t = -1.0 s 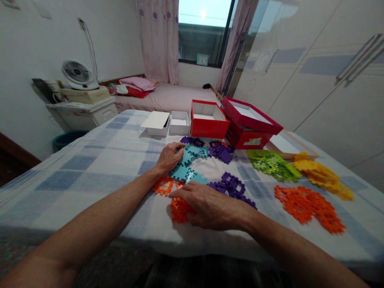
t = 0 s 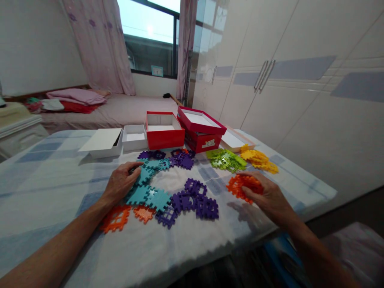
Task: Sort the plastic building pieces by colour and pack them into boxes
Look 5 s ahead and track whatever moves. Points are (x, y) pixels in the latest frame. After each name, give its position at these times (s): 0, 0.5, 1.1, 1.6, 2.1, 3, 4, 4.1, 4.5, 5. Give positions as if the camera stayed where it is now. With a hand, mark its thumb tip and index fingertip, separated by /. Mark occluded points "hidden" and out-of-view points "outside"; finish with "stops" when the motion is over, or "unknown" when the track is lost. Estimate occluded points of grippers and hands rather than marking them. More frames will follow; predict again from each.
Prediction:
bunch of orange building pieces: (247, 186) (259, 181) hidden hidden hidden hidden hidden hidden hidden hidden
orange window piece: (246, 190) (258, 184) hidden hidden hidden hidden hidden hidden hidden hidden
orange window piece: (116, 219) (116, 219) (116, 219) (116, 219) (116, 219) (116, 219) (116, 219) (116, 219) (116, 219) (112, 228)
orange square building piece: (144, 214) (144, 214) (144, 214) (144, 214) (144, 214) (144, 214) (144, 214) (143, 212) (149, 215) (109, 224)
orange building piece: (183, 152) (183, 152) (183, 152) (183, 152) (181, 154) (138, 176) (146, 202) (147, 203) (149, 208) (108, 220)
left hand: (140, 168)/(144, 164) (141, 168)/(144, 165) (141, 168)/(145, 164) (141, 167)/(146, 163) (136, 164)/(142, 159) (123, 162)/(128, 155) (124, 162)/(130, 156) (124, 162)/(130, 156) (123, 162)/(129, 155) (117, 161)/(122, 154)
right hand: (241, 186)/(236, 176) (255, 174)/(256, 167) (266, 165)/(264, 159) (178, 162)/(178, 154) (183, 152)/(182, 152) (143, 169)/(145, 173) (144, 213)/(146, 208) (144, 216)/(145, 207) (149, 218)/(140, 206) (103, 231)/(109, 223)

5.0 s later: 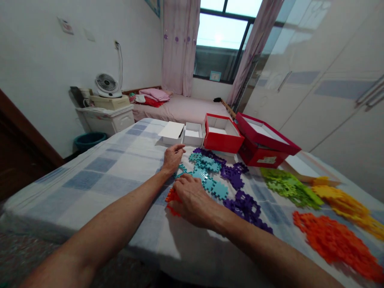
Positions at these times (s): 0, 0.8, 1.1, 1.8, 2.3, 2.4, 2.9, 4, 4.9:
orange window piece: (173, 202) (297, 224) (295, 225) hidden hidden hidden hidden hidden hidden
orange square building piece: (175, 198) (301, 222) (299, 223) hidden hidden hidden hidden hidden hidden
orange building piece: (175, 195) (304, 219) (303, 221) hidden hidden hidden hidden hidden hidden
left hand: (182, 150)/(186, 146) (187, 153)/(189, 149) (187, 154)/(189, 149) (188, 153)/(189, 149) (189, 155)/(188, 149) (190, 154)/(188, 149) (188, 155)/(188, 150) (191, 156)/(189, 152) (190, 156)/(192, 153)
right hand: (172, 202)/(175, 198) (294, 217)/(287, 209) (296, 217)/(290, 208) (241, 176)/(243, 166) (237, 171)/(234, 165) (232, 169)/(230, 164) outside (353, 278)/(348, 275) (229, 178)/(230, 168)

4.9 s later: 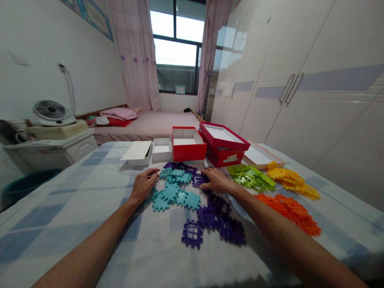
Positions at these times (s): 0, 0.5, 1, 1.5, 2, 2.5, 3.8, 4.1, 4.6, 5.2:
small stack of purple building pieces: (200, 180) (203, 171) (200, 177) (208, 171) (201, 165) (188, 166) hidden hidden hidden hidden
pile of teal building pieces: (173, 190) (173, 190) (173, 190) (173, 190) (173, 190) (173, 190) (173, 190) (179, 192) (179, 194) (178, 206)
left hand: (157, 174)/(160, 170) (158, 174)/(161, 171) (159, 174)/(162, 171) (159, 175)/(162, 172) (159, 175)/(162, 172) (159, 175)/(162, 172) (164, 176)/(167, 173) (175, 183)/(179, 172) (175, 180)/(178, 179) (176, 182)/(179, 189)
right hand: (200, 186)/(200, 175) (203, 172)/(204, 173) (201, 178)/(201, 172) (207, 172)/(213, 172) (198, 165)/(200, 163) (184, 168)/(189, 162) (202, 174)/(198, 172) (203, 175)/(198, 172) (193, 186)/(190, 182) (199, 181)/(194, 178)

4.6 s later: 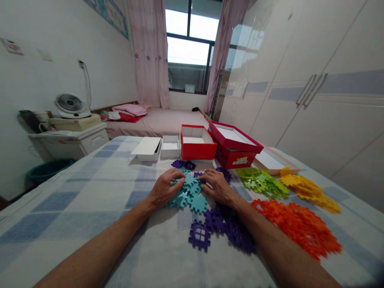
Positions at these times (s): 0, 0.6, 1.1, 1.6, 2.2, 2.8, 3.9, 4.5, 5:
bunch of purple building pieces: (240, 236) (240, 236) (240, 236) (240, 236) (240, 236) (240, 236) (240, 236) (240, 236) (233, 227)
purple building piece: (178, 164) (178, 164) (178, 164) (178, 164) (178, 164) (178, 164) (173, 169) (209, 168) (215, 169)
pile of teal building pieces: (187, 193) (186, 205) (182, 203) stops
left hand: (184, 179)/(187, 178) (186, 180)/(187, 188) (174, 170)/(180, 175) (168, 167)/(173, 173) (172, 168)/(177, 173) (170, 166)/(175, 171) (169, 166)/(174, 171) stops
right hand: (201, 186)/(198, 181) (207, 181)/(202, 178) (206, 174)/(205, 175) (195, 170)/(194, 169) (195, 171)/(192, 167) (190, 169)/(186, 163) (174, 171)/(171, 170) (210, 164)/(209, 161) (227, 242)/(224, 205)

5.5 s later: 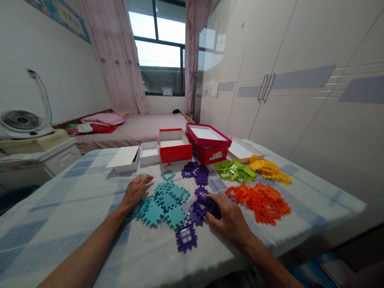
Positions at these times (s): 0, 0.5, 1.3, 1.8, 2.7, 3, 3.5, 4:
bunch of purple building pieces: (209, 207) (205, 167) (205, 173) stops
pile of teal building pieces: (163, 204) (163, 204) (163, 204) (163, 204) (163, 204) (165, 204) (166, 219) (161, 217)
left hand: (148, 175)/(152, 179) (149, 174)/(154, 179) (149, 174)/(153, 180) (149, 174)/(154, 180) (160, 177)/(164, 178) (174, 179)/(174, 175) (167, 191)/(168, 191) (196, 211)/(197, 200)
right hand: (210, 213)/(205, 197) (201, 170)/(203, 164) (198, 224)/(192, 208) (192, 206)/(192, 191) (191, 189)/(186, 184) (185, 193)/(181, 183) (187, 189)/(186, 181) (196, 184)/(190, 178)

